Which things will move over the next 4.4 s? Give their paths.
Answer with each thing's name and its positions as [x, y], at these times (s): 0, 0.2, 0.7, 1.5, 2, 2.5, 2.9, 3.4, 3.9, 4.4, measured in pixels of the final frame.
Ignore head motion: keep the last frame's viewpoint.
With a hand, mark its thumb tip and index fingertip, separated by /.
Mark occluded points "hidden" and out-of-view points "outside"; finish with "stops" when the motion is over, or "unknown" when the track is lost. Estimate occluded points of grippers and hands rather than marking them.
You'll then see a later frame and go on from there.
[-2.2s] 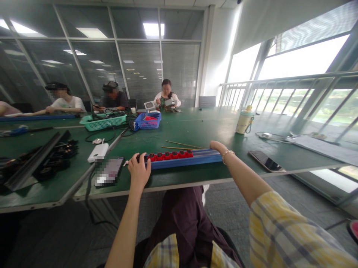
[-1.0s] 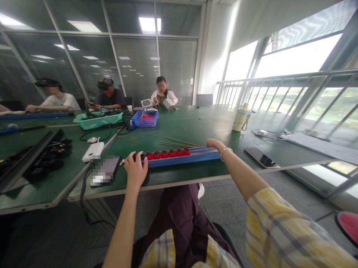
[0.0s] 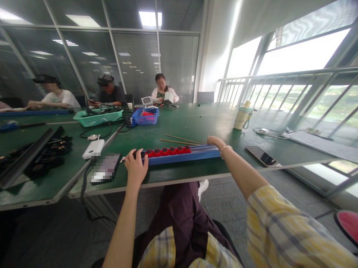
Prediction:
bunch of thin brass rods: [183, 141] [184, 140] [185, 140] [186, 137] [189, 134] [180, 139] stops
right hand: [207, 147]/[208, 146] [207, 147]/[208, 146] [206, 148]/[208, 147] [207, 140]/[205, 140] [212, 137]/[209, 136] [211, 142]/[207, 141] [212, 141]/[208, 142] [210, 142]/[206, 143] [209, 142]/[206, 144] [211, 141]/[208, 141]

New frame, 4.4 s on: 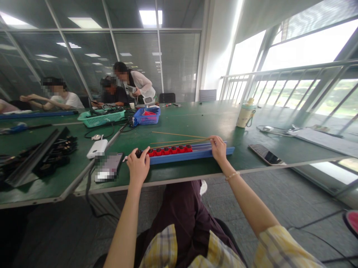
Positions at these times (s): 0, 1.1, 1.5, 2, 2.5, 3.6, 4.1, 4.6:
right hand: [212, 140]/[208, 139] [216, 139]/[212, 140] [213, 139]/[210, 141] [213, 140]/[209, 141] [212, 140]/[209, 142] [217, 138]/[213, 137] [222, 138]/[217, 137] [215, 139]/[212, 140]

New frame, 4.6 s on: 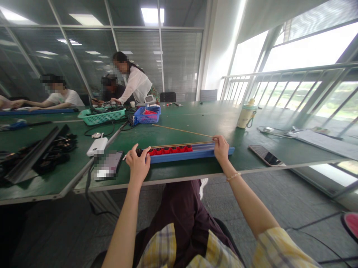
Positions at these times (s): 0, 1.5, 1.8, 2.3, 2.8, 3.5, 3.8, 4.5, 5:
right hand: [216, 139]/[212, 140] [211, 140]/[207, 141] [210, 141]/[207, 142] [209, 141]/[207, 143] [210, 140]/[208, 142] [209, 141]/[208, 143] [209, 142]/[208, 143] [213, 139]/[211, 141] [210, 140]/[208, 141]

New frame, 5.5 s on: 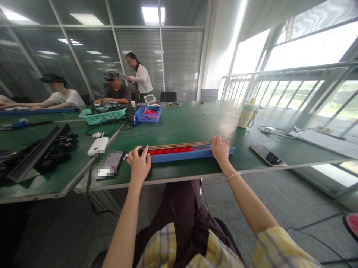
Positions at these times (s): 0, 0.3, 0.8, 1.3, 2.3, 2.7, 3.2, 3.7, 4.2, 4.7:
bunch of thin brass rods: [181, 144] [181, 145] [182, 144] [181, 144] [181, 144] [181, 143] [183, 143] [185, 143] [187, 140] [189, 142]
right hand: [215, 138]/[214, 141] [211, 140]/[210, 142] [215, 138]/[214, 139] [214, 138]/[213, 139] [210, 140]/[209, 140] [211, 140]/[210, 140] [217, 138]/[214, 140] [223, 138]/[219, 139] [220, 137]/[218, 140] [216, 138]/[214, 141]

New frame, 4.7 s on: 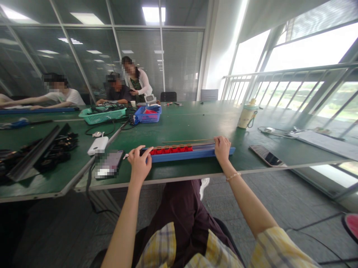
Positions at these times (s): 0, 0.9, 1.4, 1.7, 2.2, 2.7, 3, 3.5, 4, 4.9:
right hand: [216, 138]/[214, 141] [208, 140]/[206, 140] [211, 142]/[205, 143] [212, 142]/[205, 143] [213, 141]/[208, 142] [211, 136]/[207, 138] [207, 141]/[209, 146] [207, 140]/[209, 143] [212, 133]/[214, 139] [222, 128]/[221, 134]

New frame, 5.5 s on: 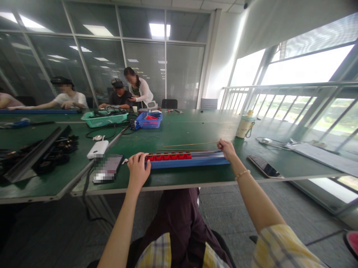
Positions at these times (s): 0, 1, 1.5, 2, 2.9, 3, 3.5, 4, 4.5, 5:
bunch of thin brass rods: [191, 145] [185, 149] stops
right hand: [220, 137]/[218, 144] [212, 149]/[209, 150] [213, 150]/[208, 150] [213, 150]/[208, 150] [213, 150]/[208, 151] [213, 150]/[208, 151] [212, 147]/[206, 147] [209, 152]/[207, 154] stops

